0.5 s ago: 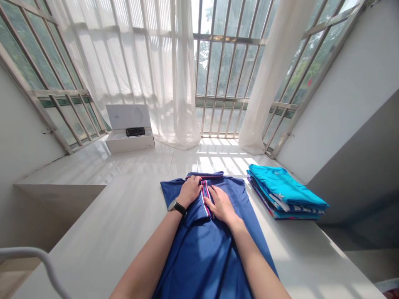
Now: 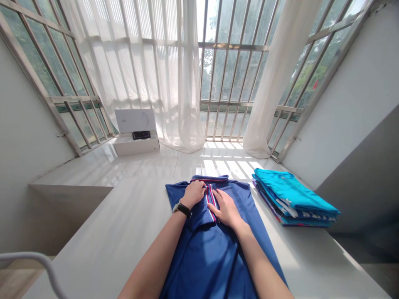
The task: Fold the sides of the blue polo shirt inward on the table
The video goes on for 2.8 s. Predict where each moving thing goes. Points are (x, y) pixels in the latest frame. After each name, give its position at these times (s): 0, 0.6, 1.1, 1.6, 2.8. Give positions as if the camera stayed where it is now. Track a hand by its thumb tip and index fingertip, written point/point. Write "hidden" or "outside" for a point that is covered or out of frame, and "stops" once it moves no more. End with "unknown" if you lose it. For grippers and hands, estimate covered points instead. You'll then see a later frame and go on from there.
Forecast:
dark blue polo shirt: (215, 241) (215, 240) (215, 241) (214, 242) (214, 252)
left hand: (205, 187)/(205, 188) (206, 188)/(207, 186) (217, 198)/(217, 188) (215, 194)/(215, 187) outside/(153, 286)
right hand: (210, 204)/(212, 191) (211, 204)/(212, 191) (213, 205)/(215, 190) (211, 205)/(214, 191) (200, 200)/(198, 192)

